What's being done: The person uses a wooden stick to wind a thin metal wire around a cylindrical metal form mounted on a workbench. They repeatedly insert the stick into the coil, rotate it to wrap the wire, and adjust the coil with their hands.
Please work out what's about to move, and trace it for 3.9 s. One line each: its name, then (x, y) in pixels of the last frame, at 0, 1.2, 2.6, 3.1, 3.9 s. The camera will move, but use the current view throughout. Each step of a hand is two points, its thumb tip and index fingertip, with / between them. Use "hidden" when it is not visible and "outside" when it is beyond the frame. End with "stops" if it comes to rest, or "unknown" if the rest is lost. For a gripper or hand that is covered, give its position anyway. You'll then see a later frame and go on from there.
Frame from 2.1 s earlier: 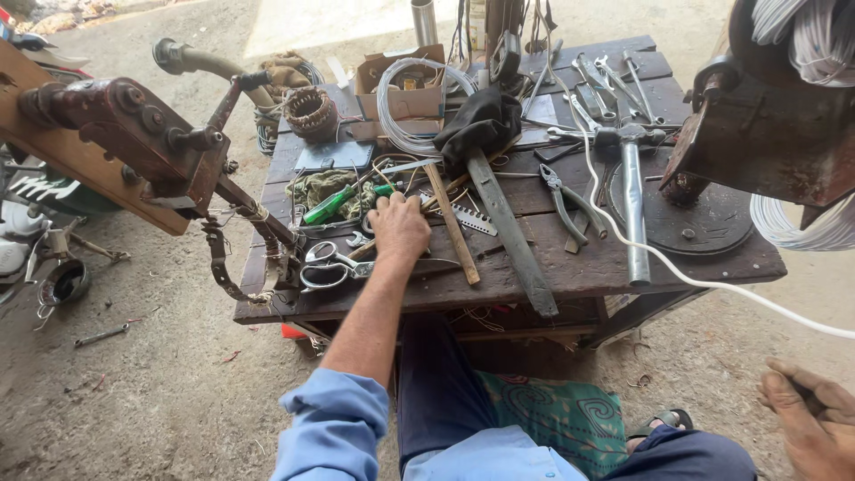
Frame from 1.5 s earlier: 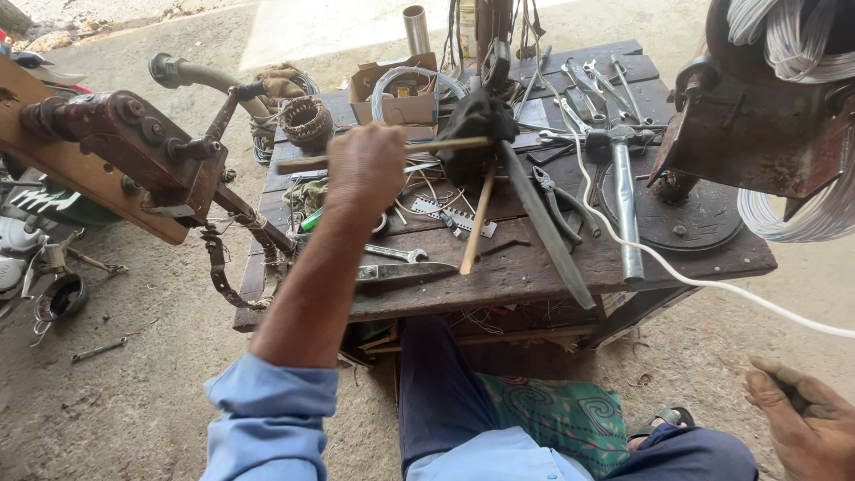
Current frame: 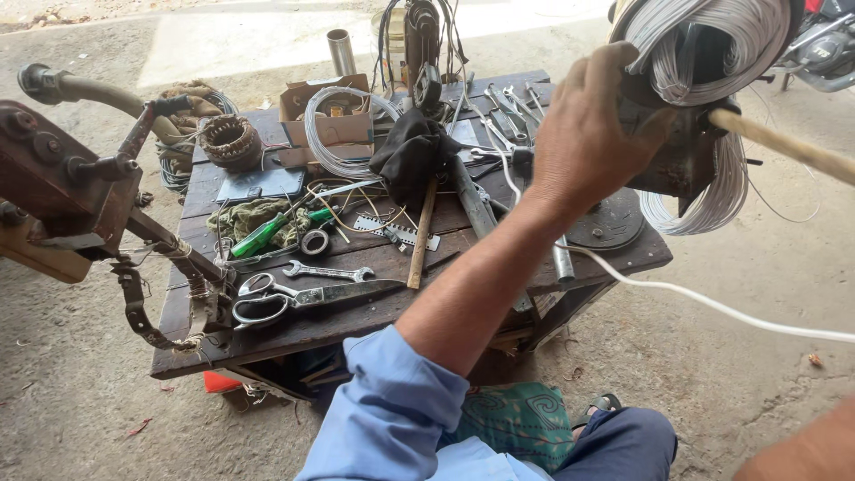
long wooden stick: (808, 155) (809, 254) (833, 162) (851, 223) outside
metal cylinder with white wire windings: (705, 40) (711, 26) outside outside (684, 3)
left hand: (672, 111)/(625, 35) (700, 99)/(694, 70) (677, 123)/(683, 74) (701, 136)/(683, 126) (709, 150)/(726, 135)
right hand: (840, 279)/(796, 258) (849, 254)/(758, 229) outside/(825, 208) outside/(815, 236) outside

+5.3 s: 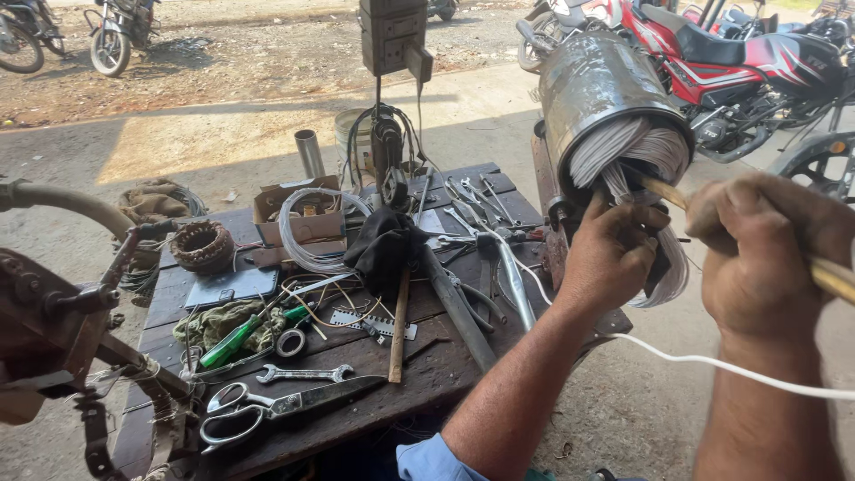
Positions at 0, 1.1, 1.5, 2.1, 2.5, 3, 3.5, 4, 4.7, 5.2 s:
long wooden stick: (755, 240) (732, 289) (754, 228) (763, 320) (727, 279) (760, 239) (770, 308) (784, 322) (759, 281) (785, 295)
left hand: (641, 250)/(659, 226) (646, 245)/(644, 236) (654, 250)/(657, 232) (645, 246)/(648, 228) (636, 245)/(644, 233) (647, 244)/(660, 228) (647, 222)/(635, 211) (627, 189)/(608, 206) (615, 194)/(600, 199) (624, 194)/(609, 196)
right hand: (746, 199)/(714, 228) (700, 237)/(672, 241) (712, 165)/(687, 180) (751, 318)/(722, 332) (685, 206)/(658, 219) (702, 164)/(676, 196) (797, 308)/(742, 305) (764, 251)/(710, 266) (832, 278)/(755, 294) (827, 279)/(764, 287)

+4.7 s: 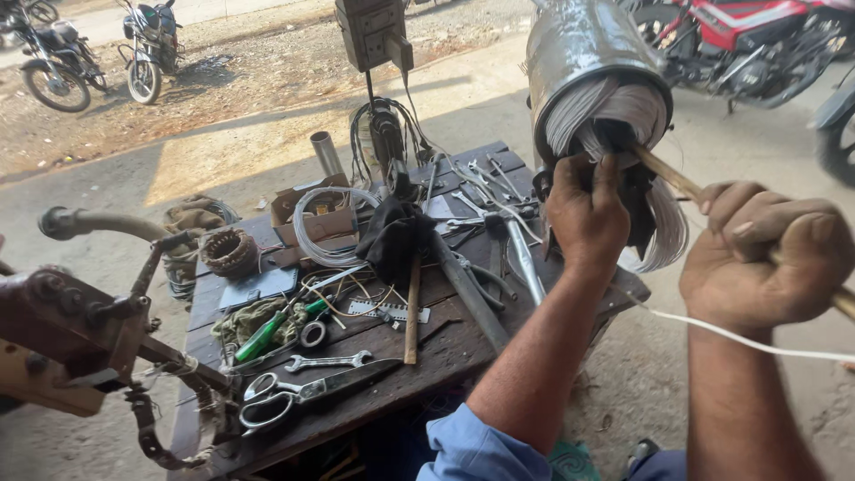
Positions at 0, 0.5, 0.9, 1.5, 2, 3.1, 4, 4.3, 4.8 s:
long wooden stick: (748, 230) (760, 241) (746, 251) (776, 274) (770, 248) (741, 266) (715, 254) (699, 299) (704, 308)
left hand: (604, 158)/(592, 165) (613, 157)/(600, 160) (598, 150)/(602, 160) (587, 150)/(601, 161) (581, 150)/(596, 160) (602, 156)/(612, 167) (596, 157)/(608, 174) (596, 161)/(606, 173) (603, 158)/(601, 180)
right hand: (822, 218)/(749, 244) (795, 220)/(742, 235) (768, 223)/(726, 237) (836, 258)/(762, 264) (837, 220)/(756, 239) (817, 252)/(741, 264) (754, 225)/(700, 238) (681, 290)/(665, 285) (683, 259)/(659, 258)

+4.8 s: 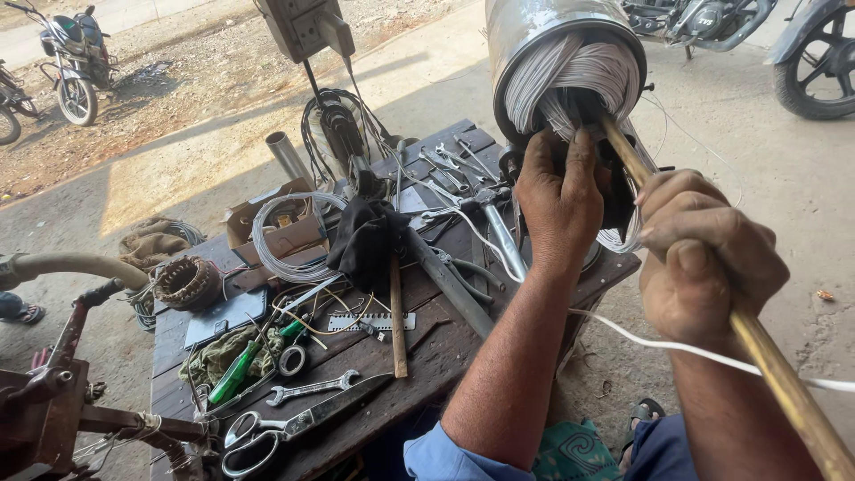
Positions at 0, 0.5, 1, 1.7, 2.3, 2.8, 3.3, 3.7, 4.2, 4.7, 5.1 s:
long wooden stick: (724, 297) (730, 242) (710, 224) (714, 229) (731, 256) (702, 227) (680, 187) (678, 124) (671, 151) (676, 184) (669, 123)
metal cylinder with white wire windings: (564, 51) (564, 50) (566, 47) (567, 47) (563, 50) (565, 48) (564, 45) (570, 38) (574, 32) (565, 35) (563, 35)
left hand: (581, 130)/(582, 154) (604, 138)/(591, 138) (614, 146)/(595, 134) (615, 155)/(592, 139) (610, 147)/(585, 135) (606, 154)/(591, 141) (610, 133)/(591, 134) (618, 133)/(594, 120) (637, 134)/(600, 125) (607, 119)/(599, 128) (611, 122)/(584, 123)
right hand: (695, 244)/(662, 242) (706, 168)/(675, 188) (716, 172)/(676, 191) (776, 209)/(687, 216) (797, 265)/(689, 259) (704, 198)/(654, 224) (710, 153)/(657, 200) (693, 56)/(657, 132) (704, 115)/(715, 196) (667, 148)/(659, 183) (628, 57)/(627, 128)

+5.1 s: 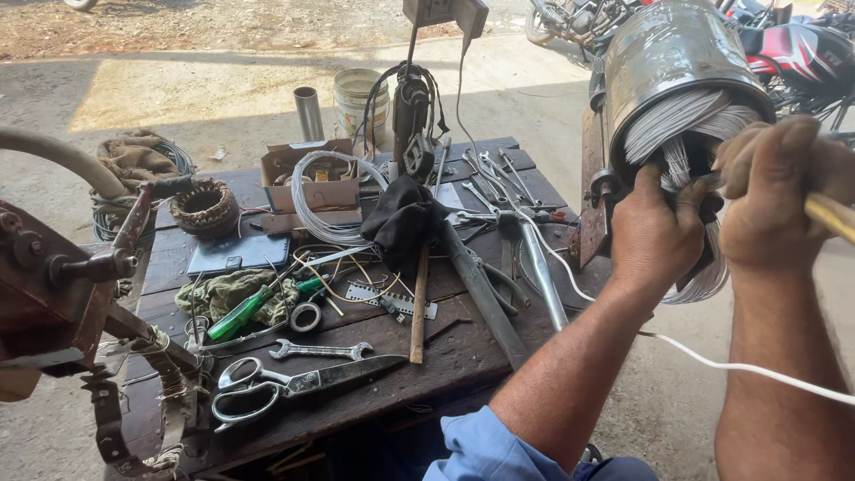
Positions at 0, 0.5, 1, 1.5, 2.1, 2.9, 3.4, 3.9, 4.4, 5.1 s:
long wooden stick: (795, 200) (802, 224) (837, 263) (842, 273) (845, 266) (818, 283) (811, 325) (772, 306) (753, 235) (807, 253)
left hand: (702, 184)/(669, 178) (706, 182)/(689, 184) (681, 181)/(657, 183) (675, 183)/(656, 182) (694, 187)/(654, 182) (707, 199)/(667, 175) (691, 185)/(652, 172) (696, 188)/(653, 176) (694, 194)/(660, 176) (712, 186)/(671, 180)
right hand: (794, 133)/(738, 194) outside/(806, 268) outside/(791, 261) outside/(805, 267) outside/(807, 286) outside/(786, 302) (809, 292)/(741, 290) (767, 289)/(723, 254) (731, 176)/(692, 197) (816, 201)/(737, 241)

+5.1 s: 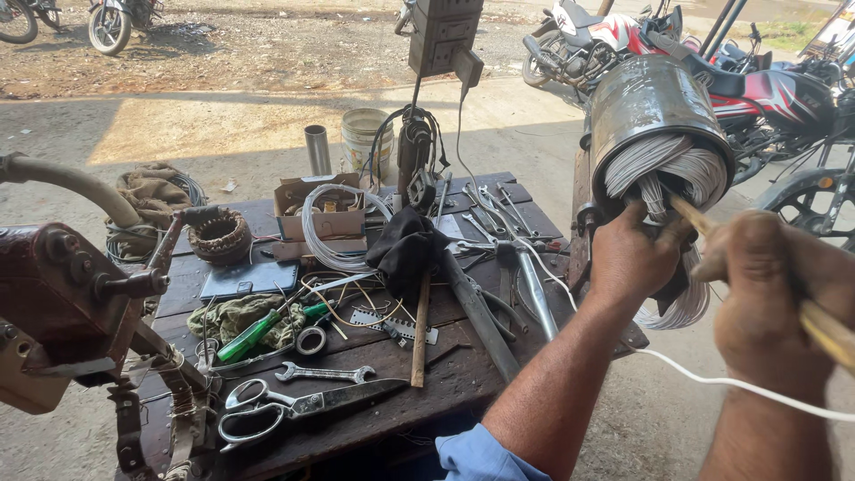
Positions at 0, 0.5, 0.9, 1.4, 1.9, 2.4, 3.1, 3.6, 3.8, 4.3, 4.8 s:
long wooden stick: (764, 278) (794, 295) (800, 311) (824, 344) (787, 302) (759, 266) (790, 245) (826, 306) (814, 343) (809, 400) (787, 370)
left hand: (689, 219)/(654, 213) (668, 213)/(643, 218) (662, 211)/(633, 221) (678, 245)/(629, 187) (646, 236)/(673, 133) (655, 230)/(667, 144) (654, 220)/(662, 115) (637, 164)/(688, 104) (658, 161)/(715, 144) (648, 163)/(708, 142) (613, 164)/(626, 107)
right hand: (764, 232)/(707, 268) outside/(793, 329) outside/(792, 346) (836, 411)/(754, 351) (818, 391)/(771, 345) (765, 314)/(763, 301) (854, 278)/(770, 238) outside outside (749, 368)/(705, 365) outside/(812, 368)

